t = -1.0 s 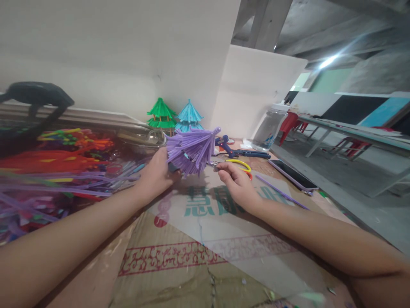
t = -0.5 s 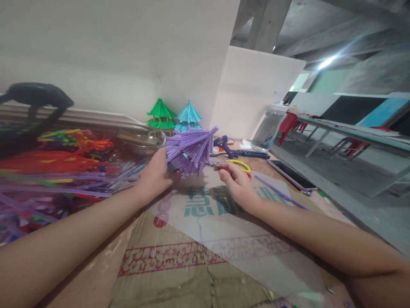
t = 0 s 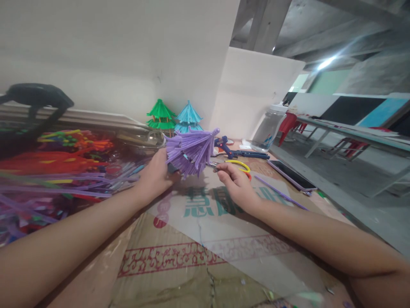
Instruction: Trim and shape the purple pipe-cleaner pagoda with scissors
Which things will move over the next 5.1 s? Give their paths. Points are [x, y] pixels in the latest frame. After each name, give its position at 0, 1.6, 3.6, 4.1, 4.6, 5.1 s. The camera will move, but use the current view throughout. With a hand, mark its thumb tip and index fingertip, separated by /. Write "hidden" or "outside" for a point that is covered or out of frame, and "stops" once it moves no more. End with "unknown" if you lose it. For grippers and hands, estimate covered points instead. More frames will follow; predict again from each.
purple pipe-cleaner pagoda: [190, 153] hidden [189, 159] [194, 162] stops
small metal scissors: [215, 167] [212, 163] [211, 167] [209, 172] stops
right hand: [215, 172]/[213, 171] [215, 168]/[211, 169] [212, 175]/[204, 165] [212, 177]/[207, 169] stops

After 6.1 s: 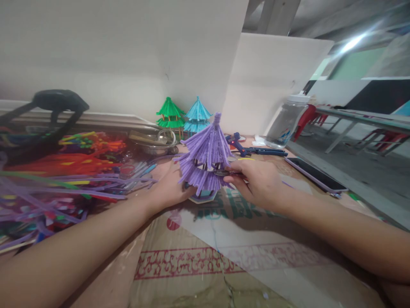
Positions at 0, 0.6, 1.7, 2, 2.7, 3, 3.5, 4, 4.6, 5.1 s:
purple pipe-cleaner pagoda: [206, 162] [207, 161] [206, 154] stops
small metal scissors: [222, 174] [225, 173] [220, 178] [220, 177] [233, 191] [232, 198] [225, 175] stops
left hand: [196, 183]/[200, 172] [197, 183]/[198, 173] [199, 177]/[195, 161] [199, 177]/[196, 161] [197, 177]/[194, 163] [197, 177]/[195, 164] [199, 177]/[195, 163] [199, 176]/[195, 160] [198, 177]/[193, 164] unknown
right hand: [224, 178]/[223, 172] [225, 177]/[226, 171] [223, 179]/[226, 179] [224, 176]/[228, 178] [219, 203]/[211, 171] [216, 211]/[206, 183] [225, 181]/[221, 172] [226, 173]/[226, 169] [225, 175]/[226, 171] [225, 176]/[226, 172]

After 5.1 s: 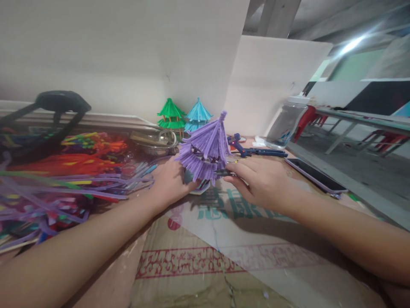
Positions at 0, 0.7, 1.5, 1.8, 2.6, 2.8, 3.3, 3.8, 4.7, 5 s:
small metal scissors: [225, 174] [225, 173] [222, 177] [222, 177] [222, 178] [221, 179] [226, 174] [226, 171] [243, 149] [237, 154]
right hand: [225, 177]/[227, 173] [225, 176]/[226, 174] [223, 180]/[227, 179] [223, 180]/[226, 179] [223, 181]/[224, 178] [223, 182]/[226, 181] [227, 178]/[226, 172] [226, 174]/[227, 168] [241, 154]/[238, 148] [239, 156]/[235, 151]

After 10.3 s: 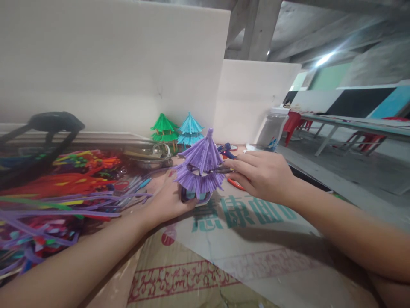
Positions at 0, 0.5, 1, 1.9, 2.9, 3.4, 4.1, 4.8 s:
purple pipe-cleaner pagoda: [201, 169] [201, 169] [201, 169] [200, 170] [200, 168] [198, 166] [195, 163] [195, 162]
small metal scissors: [222, 169] [222, 169] [223, 168] [223, 169] [227, 167] [225, 165] [224, 177] [228, 194]
right hand: [226, 173]/[224, 167] [226, 171]/[224, 165] [227, 172]/[224, 167] [226, 171]/[225, 164] [227, 170]/[223, 161] [228, 167]/[222, 160] [227, 184]/[221, 178] [227, 198]/[207, 182]

